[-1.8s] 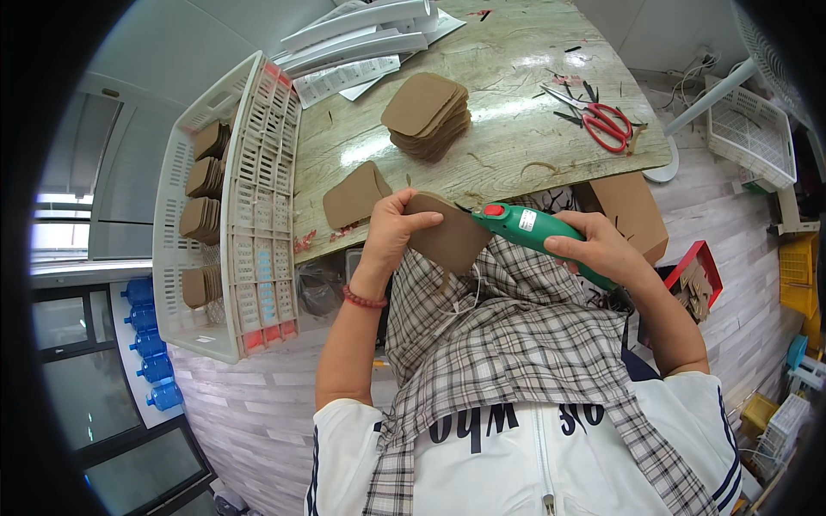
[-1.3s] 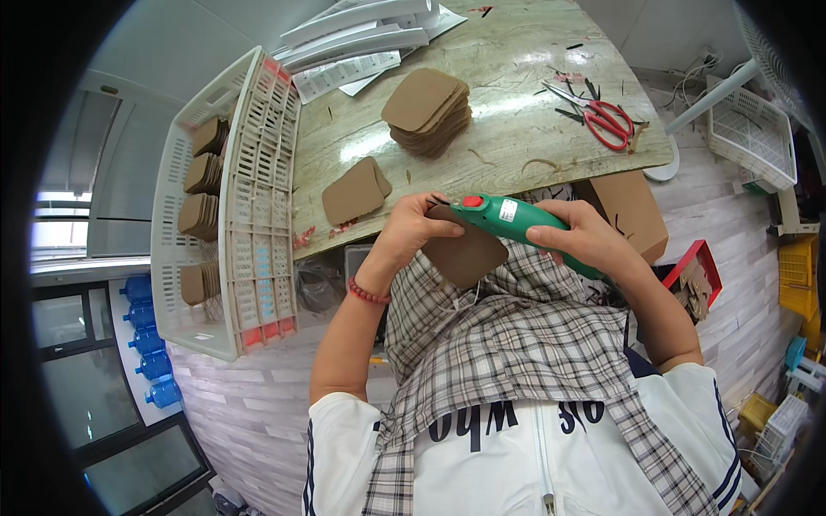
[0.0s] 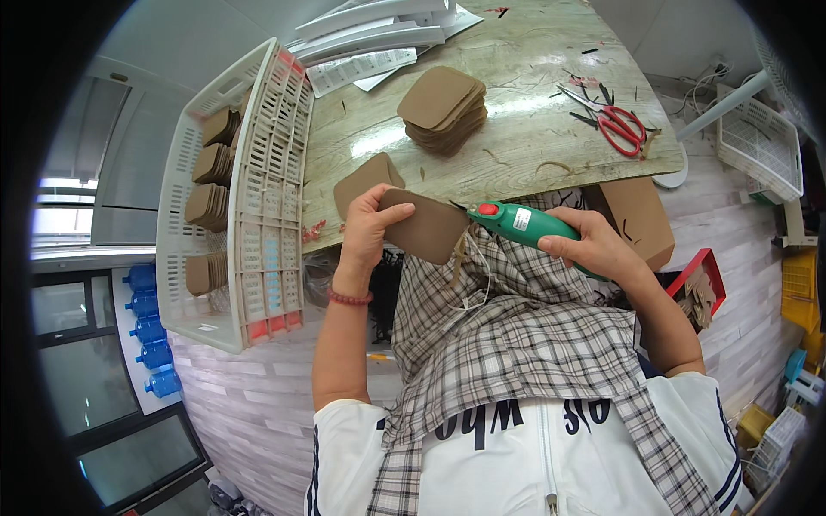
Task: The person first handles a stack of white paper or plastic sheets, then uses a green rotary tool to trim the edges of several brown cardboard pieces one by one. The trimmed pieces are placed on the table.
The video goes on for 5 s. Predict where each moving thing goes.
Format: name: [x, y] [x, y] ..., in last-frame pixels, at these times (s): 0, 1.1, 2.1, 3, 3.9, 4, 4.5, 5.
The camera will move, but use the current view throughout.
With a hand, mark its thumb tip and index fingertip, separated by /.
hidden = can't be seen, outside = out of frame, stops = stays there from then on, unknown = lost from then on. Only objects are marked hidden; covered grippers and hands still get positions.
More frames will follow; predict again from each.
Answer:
green electric cutter: [534, 228] [550, 203] [562, 185] [575, 159] [582, 209] [578, 207] [574, 214] [566, 227]
brown cardboard piece: [423, 224] [365, 186] stops
brown cardboard piece: [436, 97] [436, 97] [434, 99] [484, 125] [482, 176] [485, 185] [470, 206] [456, 216]
left hand: [411, 206]/[407, 199] [414, 117]/[387, 100] [433, 113]/[422, 101] [488, 139]/[472, 120] [470, 189]/[470, 166] [474, 198]/[475, 175] [457, 202]/[452, 191] [444, 197]/[441, 187]
right hand: [540, 245]/[536, 229] [553, 215]/[548, 211] [563, 198]/[557, 191] [580, 176]/[572, 177] [589, 224]/[585, 218] [586, 224]/[581, 219] [584, 226]/[576, 224] [578, 240]/[575, 241]

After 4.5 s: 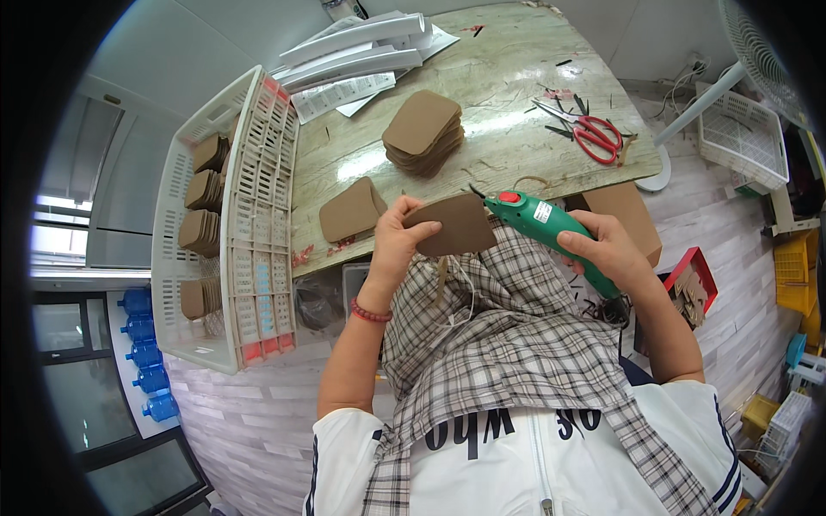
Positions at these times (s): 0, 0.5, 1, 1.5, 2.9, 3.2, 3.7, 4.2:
green electric cutter: [550, 226] [543, 240] [531, 244] [513, 227] [537, 208] [533, 203] [536, 198] [543, 176]
brown cardboard piece: [449, 226] [435, 236] [452, 255] [387, 232] [344, 209] stops
brown cardboard piece: [421, 123] [421, 123] [421, 123] [421, 123] [408, 121] [401, 134] [428, 140] [460, 159]
left hand: [437, 222]/[432, 211] [424, 217]/[421, 208] [447, 237]/[445, 225] [379, 221]/[371, 193] [408, 136]/[389, 134] [407, 148]/[392, 135] [435, 153]/[420, 138] [469, 174]/[450, 156]
right hand: [559, 237]/[553, 236] [554, 251]/[553, 252] [540, 256]/[538, 253] [518, 235]/[513, 236] [544, 221]/[540, 223] [538, 217]/[533, 216] [540, 213]/[534, 210] [546, 193]/[542, 198]

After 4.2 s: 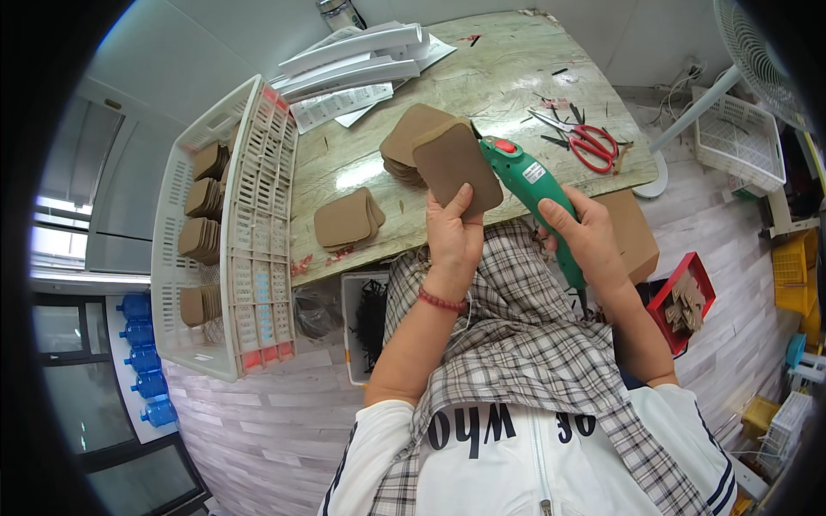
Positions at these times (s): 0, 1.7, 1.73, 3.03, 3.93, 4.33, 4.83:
green electric cutter: [538, 187] [532, 251] [531, 251] [517, 258] [534, 234] [533, 226] [527, 212]
brown cardboard piece: [457, 170] [421, 253] [421, 253] [419, 262] [342, 218] stops
brown cardboard piece: [413, 134] [413, 134] [413, 134] [413, 134] [413, 134] [420, 126] [402, 147]
left hand: [466, 185]/[447, 167] [410, 236]/[406, 224] [411, 237]/[407, 225] [410, 248]/[399, 199] [414, 146]/[390, 130] [415, 147]/[394, 143] [406, 158]/[393, 144]
right hand: [542, 204]/[538, 208] [544, 261]/[541, 264] [543, 261]/[540, 265] [525, 270]/[523, 263] [538, 246]/[536, 247] [538, 238]/[534, 238] [530, 228]/[527, 223]

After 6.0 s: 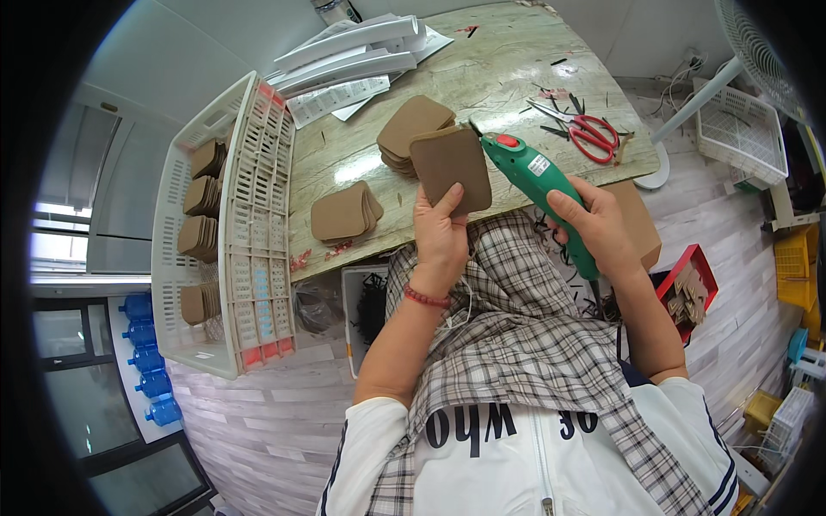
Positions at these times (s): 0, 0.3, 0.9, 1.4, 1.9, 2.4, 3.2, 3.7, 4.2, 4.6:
green electric cutter: [542, 181] [556, 211] [541, 223] [538, 242] [526, 250] [505, 222] [537, 221] [534, 209] [529, 207] [532, 201]
brown cardboard piece: [450, 172] [444, 190] [462, 230] [427, 240] [446, 258] [414, 245] [338, 217] stops
brown cardboard piece: [412, 125] [412, 125] [412, 125] [412, 125] [412, 125] [412, 125] [412, 125] [402, 133] [409, 140] [426, 149]
left hand: [456, 186]/[442, 166] [437, 205]/[431, 177] [450, 241]/[454, 212] [415, 225]/[409, 215] [439, 241]/[437, 229] [395, 226]/[392, 209] [406, 139]/[381, 123] [398, 142]/[386, 139] [414, 152]/[399, 137] [435, 162]/[419, 145]
right hand: [551, 194]/[542, 197] [565, 225]/[559, 218] [549, 234]/[546, 237] [549, 254]/[548, 257] [534, 262]/[533, 261] [514, 233]/[510, 234] [543, 232]/[539, 232] [540, 221]/[535, 222] [532, 223]/[528, 219] [536, 216]/[531, 215]

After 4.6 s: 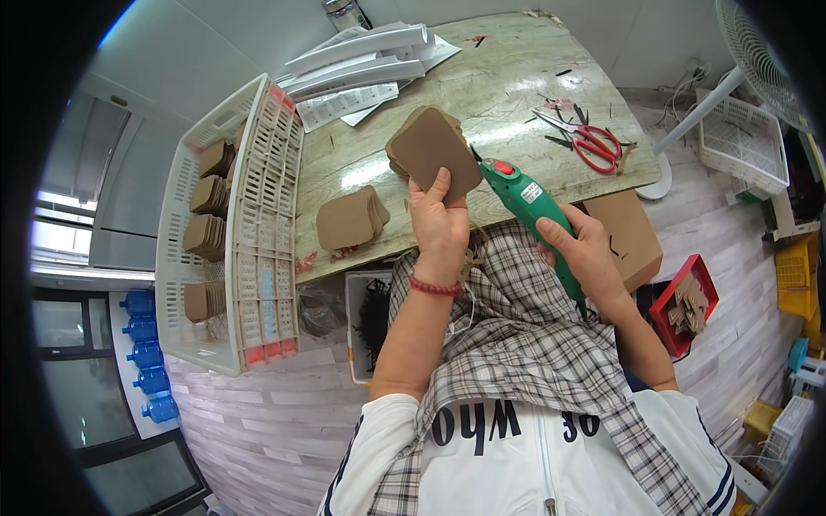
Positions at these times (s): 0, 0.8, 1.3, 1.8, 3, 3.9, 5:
green electric cutter: [537, 208] [553, 210] [546, 239] [539, 238] [521, 263] [518, 242] [506, 234]
brown cardboard piece: [435, 155] [450, 194] [454, 227] [457, 250] [445, 272] [370, 242] [364, 227]
left hand: [443, 169]/[428, 152] [448, 208]/[439, 186] [442, 240]/[444, 213] [441, 251]/[442, 229] [441, 255]/[435, 242] [360, 226]/[343, 185] [356, 215]/[346, 186]
right hand: [540, 222]/[535, 222] [564, 222]/[556, 221] [552, 252]/[548, 246] [546, 252]/[542, 251] [529, 273]/[529, 273] [526, 254]/[521, 251] [507, 249]/[505, 238]

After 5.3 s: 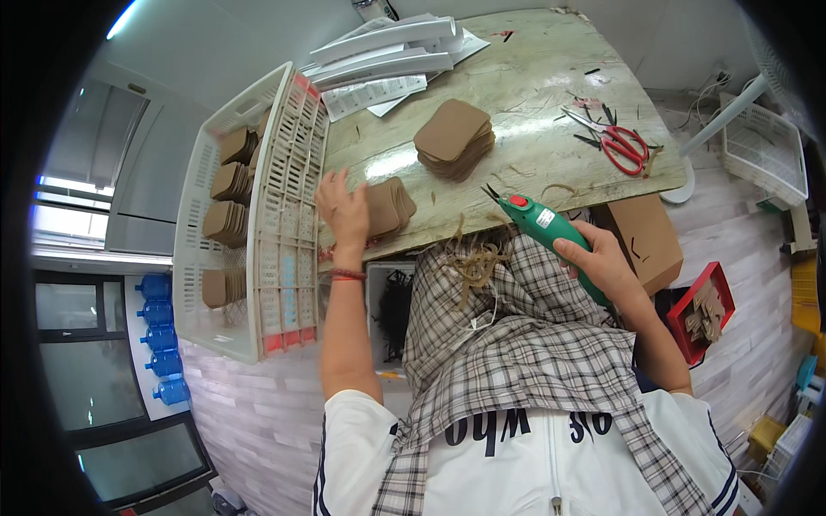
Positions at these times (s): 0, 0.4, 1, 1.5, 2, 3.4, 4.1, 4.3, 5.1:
green electric cutter: [551, 230] [561, 228] [560, 216] [561, 215] [565, 207] [568, 236] [561, 257] [559, 259] [550, 249]
brown cardboard piece: [450, 129] [458, 128] [437, 142] [450, 149] [480, 168] [495, 244] [462, 254] [469, 259] [453, 257]
left hand: [368, 185]/[349, 170] [450, 143]/[423, 125] [439, 153]/[424, 139] [451, 159]/[439, 145] [484, 179]/[470, 161] [481, 253]/[486, 228] [452, 237]/[447, 227] [462, 242]/[456, 232] [446, 242]/[438, 222]
right hand: [556, 244]/[553, 239] [565, 242]/[562, 237] [563, 229]/[560, 228] [564, 230]/[559, 231] [570, 221]/[563, 220] [575, 251]/[570, 247] [571, 268]/[570, 269] [566, 269]/[565, 271] [555, 260]/[554, 258]

